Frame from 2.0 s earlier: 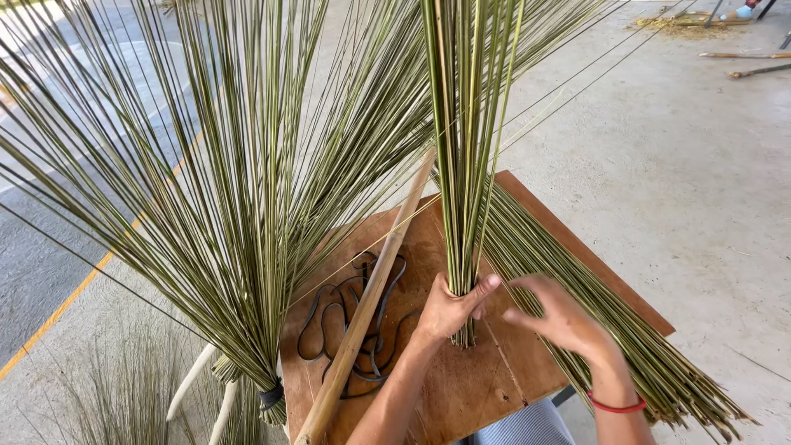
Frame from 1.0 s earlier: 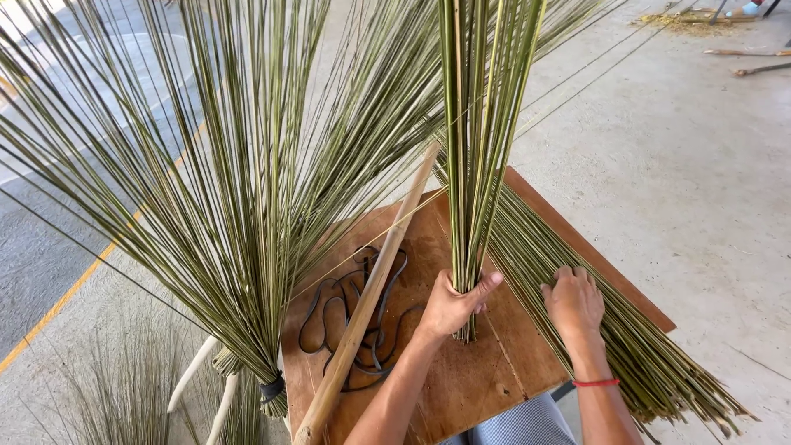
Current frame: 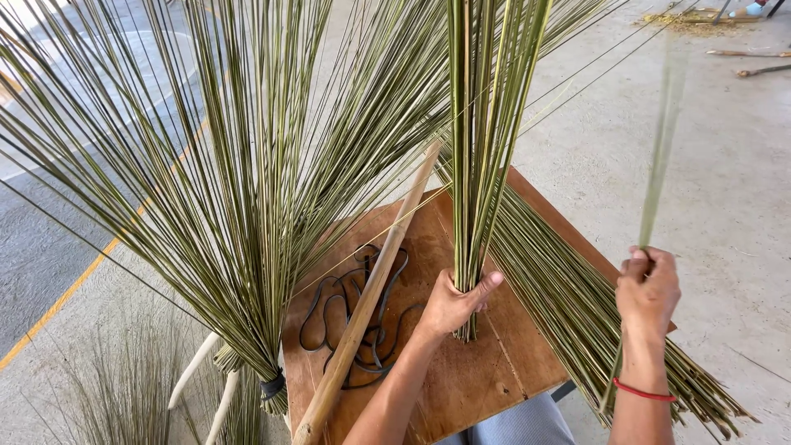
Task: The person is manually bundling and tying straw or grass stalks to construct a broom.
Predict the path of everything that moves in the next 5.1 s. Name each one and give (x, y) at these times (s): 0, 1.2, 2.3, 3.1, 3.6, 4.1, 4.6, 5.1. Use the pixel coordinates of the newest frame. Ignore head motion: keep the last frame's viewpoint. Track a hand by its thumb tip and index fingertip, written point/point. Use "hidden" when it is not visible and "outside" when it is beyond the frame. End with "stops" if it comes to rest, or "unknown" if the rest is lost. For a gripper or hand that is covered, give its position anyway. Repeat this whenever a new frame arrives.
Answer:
thick untied bundle of green grass stalks: (481, 171) (481, 166) (478, 164) (495, 169) (509, 170) stops
thin green grass stalks: hidden hidden hidden hidden hidden hidden (583, 281) (744, 289)
left hand: (500, 278)/(483, 298) (495, 273)/(500, 258) (511, 287)/(497, 297) (512, 279)/(498, 296) stops
right hand: (632, 257)/(626, 255) (487, 288)/(478, 265) (452, 332)/(478, 269) (549, 296)/(564, 282) (565, 294)/(575, 288) (562, 290)/(572, 289) (584, 282)/(589, 286) (750, 280)/(743, 283)

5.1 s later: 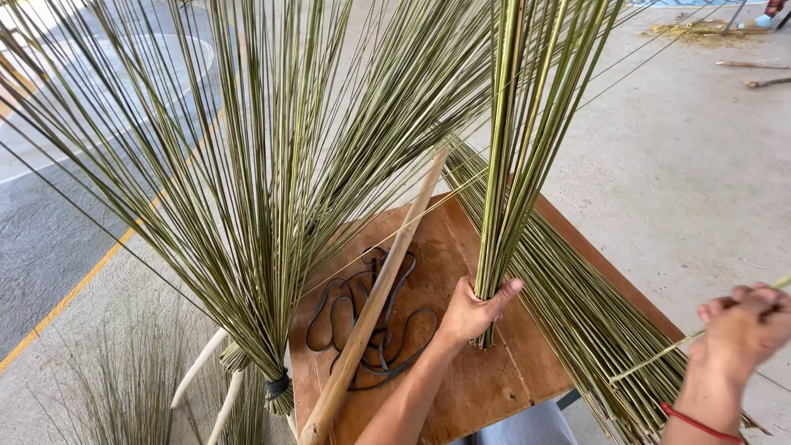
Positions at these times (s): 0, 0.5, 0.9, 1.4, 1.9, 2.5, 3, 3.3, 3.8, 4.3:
thin green grass stalks: (754, 300) (662, 242) (569, 193) hidden hidden hidden hidden hidden hidden hidden
small bunch of green grass stalks: hidden hidden hidden hidden hidden hidden hidden hidden (568, 290) (626, 274)
left hand: (522, 285)/(503, 307) (520, 285)/(515, 304) (519, 285)/(522, 281) (513, 300)/(510, 294) (526, 290)/(508, 307) stops
right hand: (760, 291)/(753, 294) (595, 279)/(586, 274) (523, 279)/(516, 272) (487, 281)/(486, 256) (531, 276)/(512, 258) (558, 303)/(570, 298) (555, 305)/(569, 304) (555, 305)/(566, 308) (566, 296)/(574, 300) (637, 288)/(634, 292)

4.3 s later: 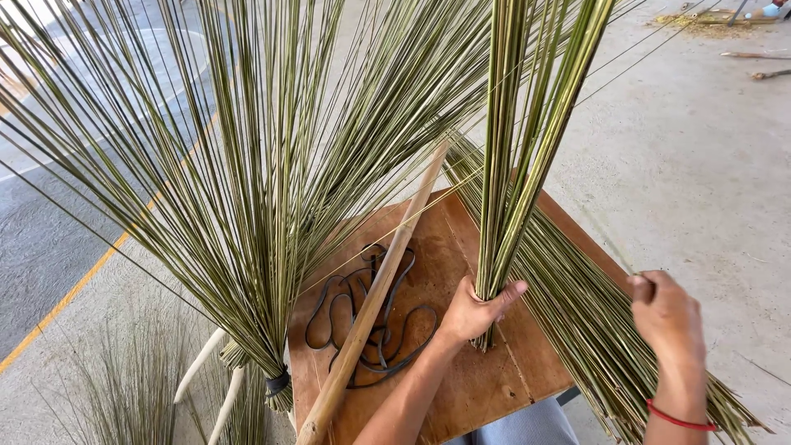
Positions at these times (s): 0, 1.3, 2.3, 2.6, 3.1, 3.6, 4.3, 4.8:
thick untied bundle of green grass stalks: (514, 176) (527, 178) (503, 176) (533, 174) (522, 168) (548, 175) (474, 179) (483, 176)
small bunch of green grass stalks: (628, 269) (550, 190) hidden hidden hidden hidden hidden hidden
left hand: (526, 287)/(506, 307) (527, 306)/(518, 287) (509, 297)/(506, 273) (514, 299)/(512, 303) (514, 301)/(509, 299) (518, 297)/(502, 306) (498, 283)/(475, 301) (502, 284)/(482, 301)
right hand: (638, 284)/(635, 287) (528, 275)/(520, 264) (467, 254)/(457, 251) (502, 205)/(485, 203) (542, 73)/(518, 119) outside (567, 270)/(580, 264) (569, 271)/(580, 277)

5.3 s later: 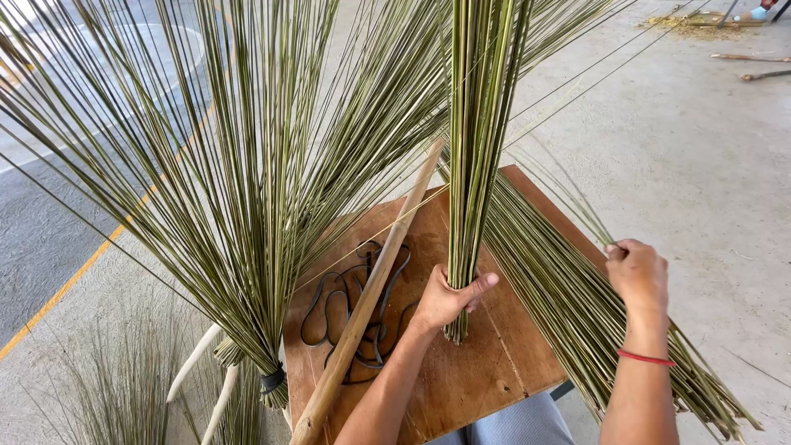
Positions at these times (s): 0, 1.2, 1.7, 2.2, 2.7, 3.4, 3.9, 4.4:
thick untied bundle of green grass stalks: (473, 173) (480, 176) (490, 169) (490, 163) (556, 164) (526, 163) (504, 157) (495, 164)
small bunch of green grass stalks: (608, 242) (724, 299) (581, 187) (540, 182) hidden hidden hidden hidden
left hand: (495, 278)/(476, 293) (497, 281)/(480, 294) (496, 292)/(490, 285) (495, 298)/(489, 275) (516, 307)/(501, 278) (516, 308)/(505, 256) (505, 296)/(496, 292) (513, 290)/(493, 304)
right hand: (612, 250)/(610, 253) outside/(779, 267) (530, 255)/(513, 260) (504, 253)/(495, 247) (484, 252)/(484, 245) (468, 251)/(467, 246) (477, 271)/(466, 246) (545, 291)/(555, 287)

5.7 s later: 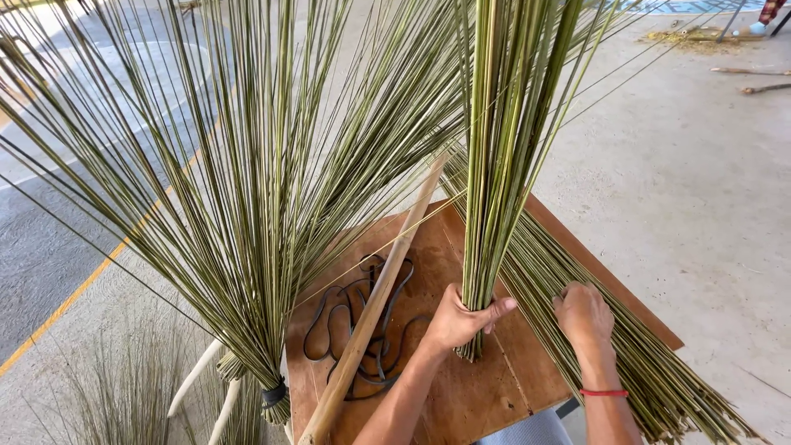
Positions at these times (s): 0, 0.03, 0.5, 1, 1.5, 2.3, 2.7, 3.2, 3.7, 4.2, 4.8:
thick untied bundle of green grass stalks: (498, 180) (500, 180) (499, 179) (501, 179) (503, 178) (485, 179) (490, 180) (527, 177) (493, 177) stops
small bunch of green grass stalks: hidden hidden (578, 277) outside (722, 301) (544, 188) (536, 188) hidden hidden hidden hidden
left hand: (513, 304)/(490, 320) (513, 305)/(490, 320) (514, 304)/(489, 321) (512, 303)/(488, 319) (511, 306)/(490, 317) (500, 317)/(487, 310) (507, 329)/(503, 297) (506, 312)/(496, 295) (506, 309)/(493, 307) (507, 302)/(500, 305) (505, 298)/(494, 308)
right hand: (556, 302)/(566, 298) (556, 301)/(566, 298) (576, 284)/(580, 289) (774, 293)/(764, 287) (782, 290)/(745, 294) (517, 278)/(494, 265) (508, 272)/(496, 247) (466, 252)/(470, 252) (475, 255)/(459, 233) (523, 224)/(512, 219) (510, 217)/(514, 208)

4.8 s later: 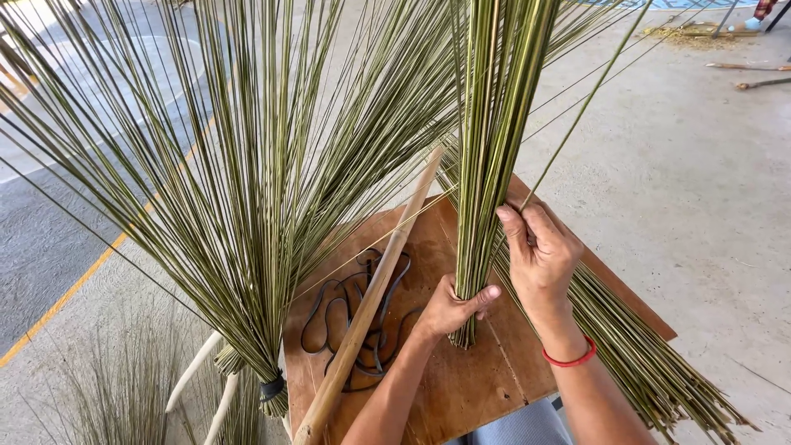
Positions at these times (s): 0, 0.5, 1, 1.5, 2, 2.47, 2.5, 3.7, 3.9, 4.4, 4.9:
thick untied bundle of green grass stalks: (487, 173) (494, 175) (496, 173) (488, 174) (497, 167) (516, 162) (517, 162) (537, 164) (538, 163) (541, 160) (534, 162)
small bunch of green grass stalks: hidden hidden hidden hidden hidden hidden hidden hidden hidden (631, 259) (693, 324)
left hand: (499, 292)/(487, 301) (501, 298)/(495, 298) (504, 295)/(494, 298) (502, 293)/(493, 301) (502, 299)/(488, 307) (501, 296)/(485, 301) (501, 296)/(486, 300) (521, 276)/(503, 296) stops
right hand: (503, 210)/(506, 202) (515, 209)/(509, 171) (510, 206)/(514, 175) (515, 206)/(474, 192) (525, 204)/(466, 196) (455, 217)/(462, 225) (455, 216)/(462, 225) (558, 298)/(568, 301) (556, 300)/(565, 301) (648, 272)/(649, 276) (703, 281)/(693, 275)

